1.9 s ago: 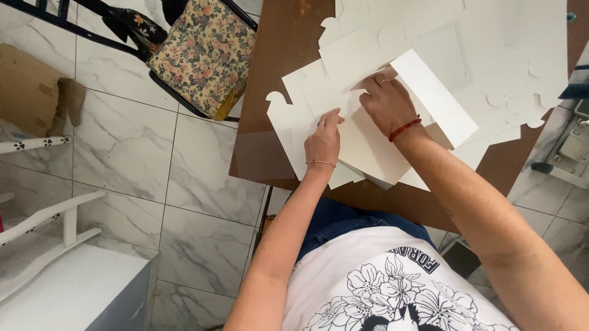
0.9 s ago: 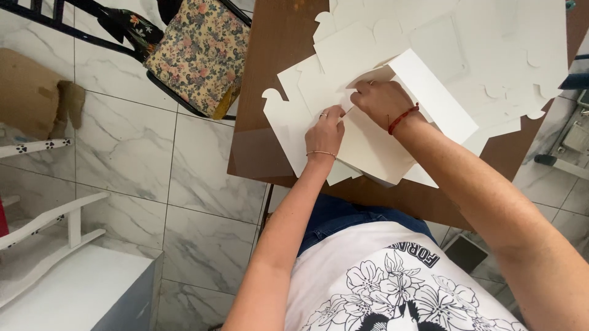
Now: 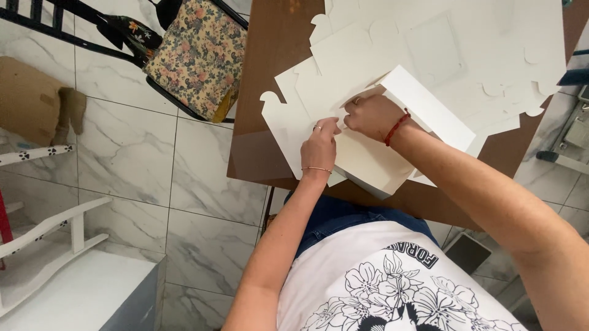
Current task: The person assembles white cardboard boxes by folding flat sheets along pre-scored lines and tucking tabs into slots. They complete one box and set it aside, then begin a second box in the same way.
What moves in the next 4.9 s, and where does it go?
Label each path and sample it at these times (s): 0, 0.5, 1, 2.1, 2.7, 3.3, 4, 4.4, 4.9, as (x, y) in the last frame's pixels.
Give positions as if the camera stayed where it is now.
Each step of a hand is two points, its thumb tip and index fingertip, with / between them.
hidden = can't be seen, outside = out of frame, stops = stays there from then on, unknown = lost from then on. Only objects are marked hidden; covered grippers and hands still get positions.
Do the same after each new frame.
white cardboard window box: (398, 131) (404, 132) (407, 140) (403, 142) (408, 135) (401, 146) (393, 146) (384, 146) (379, 146)
left hand: (329, 138)/(337, 129) (335, 124)/(339, 99) (346, 127)/(354, 84) (341, 131)/(330, 100) (339, 135)/(344, 121) (334, 144)/(360, 118) (346, 153)/(362, 133) (396, 194)/(413, 170) (357, 138)/(334, 121)
right hand: (359, 118)/(359, 119) (358, 112)/(353, 112) (360, 118)/(358, 120) (349, 126)/(350, 126) (409, 167)/(413, 155) (439, 169)/(451, 133) (401, 186)/(419, 154) (413, 146)/(423, 131) (412, 152)/(414, 149)

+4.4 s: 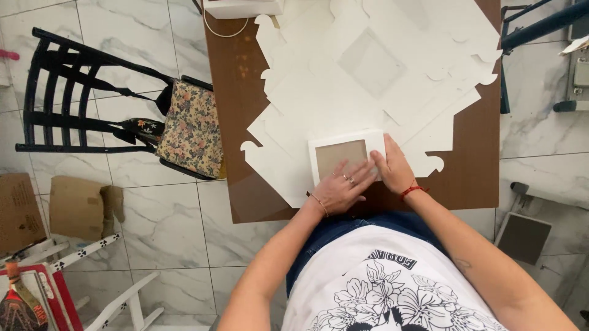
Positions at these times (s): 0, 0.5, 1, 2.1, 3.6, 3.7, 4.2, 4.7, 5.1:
white cardboard window box: (347, 160) (342, 162) (349, 144) (332, 133) (338, 142) (339, 142) (337, 144) (343, 145) (358, 128)
left hand: (368, 199)/(375, 173) (319, 161)/(300, 152) (315, 148)/(303, 133) (317, 152)/(304, 153) (321, 156)/(301, 165) (323, 157)/(301, 165) (327, 161)/(304, 158) (304, 163)/(302, 151) (301, 167)/(284, 143)
right hand: (372, 152)/(382, 136) (369, 158)/(377, 153) (376, 167)/(378, 147) (368, 148)/(376, 141) (370, 142)/(374, 147) (371, 143)/(376, 145) (371, 146)/(377, 138) (368, 154)/(379, 139) (372, 163)/(363, 152)

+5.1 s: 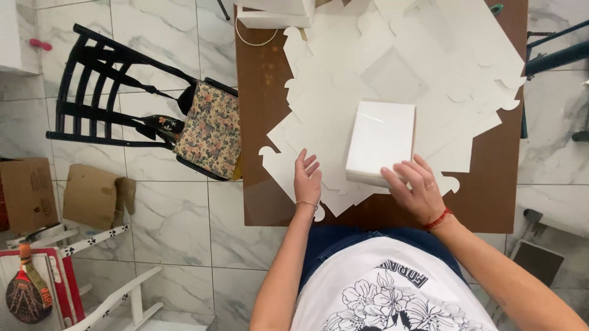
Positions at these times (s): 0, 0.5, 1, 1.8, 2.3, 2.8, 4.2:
white cardboard window box: (381, 143) (326, 129) (257, 83) stops
white die-cut box sheet with window: (373, 97) (373, 97) (373, 97) (374, 100) (370, 100) (472, 130) (401, 131)
left hand: (319, 175)/(304, 150) (296, 148)/(292, 136) (255, 95)/(254, 115) (325, 159)/(312, 149) (328, 165)/(321, 155) (337, 168)/(334, 160) (347, 172)/(330, 147)
right hand: (391, 178)/(384, 167) (370, 132)/(377, 114) (408, 159)/(415, 154) (405, 149)/(407, 152) (400, 139)/(408, 135) (538, 160)/(548, 174) (429, 177)/(455, 153)

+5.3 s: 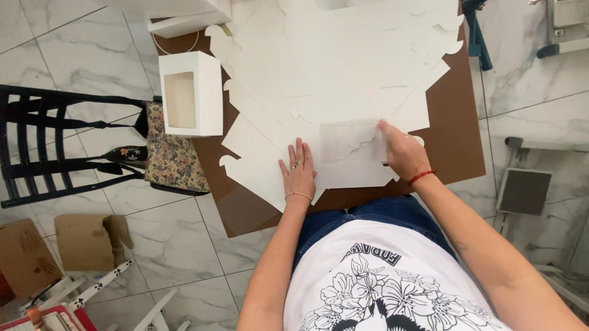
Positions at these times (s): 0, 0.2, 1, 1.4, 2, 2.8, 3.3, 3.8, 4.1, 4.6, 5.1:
white die-cut box sheet with window: (348, 107) (346, 106) (348, 108) (351, 107) (346, 103) (347, 101) (345, 102) (343, 98) stops
left hand: (314, 174)/(306, 146) (313, 174)/(306, 145) (316, 173)/(306, 145) (375, 198)/(380, 176) (392, 197)/(400, 192) (320, 158)/(302, 147) (331, 165)/(330, 149) (315, 180)/(307, 174) (338, 183)/(324, 165) (326, 178)/(329, 167) (317, 152)/(317, 156)
right hand: (392, 139)/(385, 122) (391, 142)/(384, 118) (406, 135)/(402, 115) (395, 142)/(409, 129) (396, 137)/(412, 125) (387, 143)/(400, 116) (398, 155)/(397, 143) (395, 166)/(409, 156) (374, 173)/(374, 162) (377, 180)/(370, 163) (379, 140)/(376, 138)

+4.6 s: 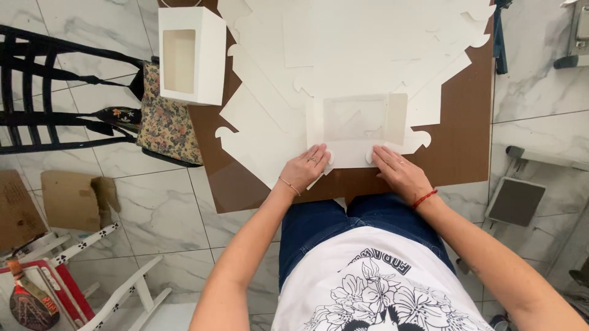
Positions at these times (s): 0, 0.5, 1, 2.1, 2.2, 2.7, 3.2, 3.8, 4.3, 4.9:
white die-cut box sheet with window: (352, 81) (352, 82) (348, 88) (329, 82) (326, 83) (319, 80) (319, 85) (315, 81) (318, 80) (317, 85)
left hand: (323, 165)/(328, 155) (318, 137)/(317, 141) (332, 132)/(332, 130) (300, 134)/(291, 129) (301, 134)/(288, 128) (341, 134)/(317, 113) (298, 173)/(281, 159) (316, 178)/(297, 153) (318, 176)/(318, 162) (308, 159)/(317, 148)
right hand: (376, 173)/(371, 155) (383, 132)/(380, 130) (390, 144)/(405, 145) (400, 118)/(407, 115) (395, 127)/(405, 113) (347, 148)/(352, 118) (387, 151)/(395, 138) (362, 167)/(357, 149) (365, 161)/(355, 147) (362, 149)/(359, 144)

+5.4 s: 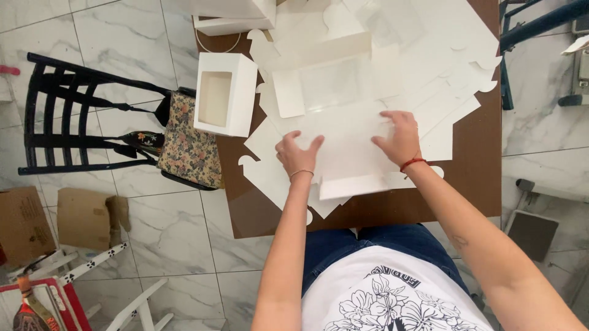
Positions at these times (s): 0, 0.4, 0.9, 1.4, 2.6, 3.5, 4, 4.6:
left hand: (324, 143)/(301, 136) (304, 141)/(293, 133) (325, 145)/(315, 125) (327, 159)/(326, 143) (369, 176)/(369, 167) (364, 182)/(370, 170) (288, 178)/(300, 171) (331, 168)/(330, 166)
right hand: (374, 141)/(381, 118) (387, 121)/(391, 114) (357, 147)/(372, 116) (397, 142)/(388, 123) (371, 209)/(377, 216) (375, 180)/(375, 181) (310, 204)/(320, 195) (333, 209)/(345, 211)

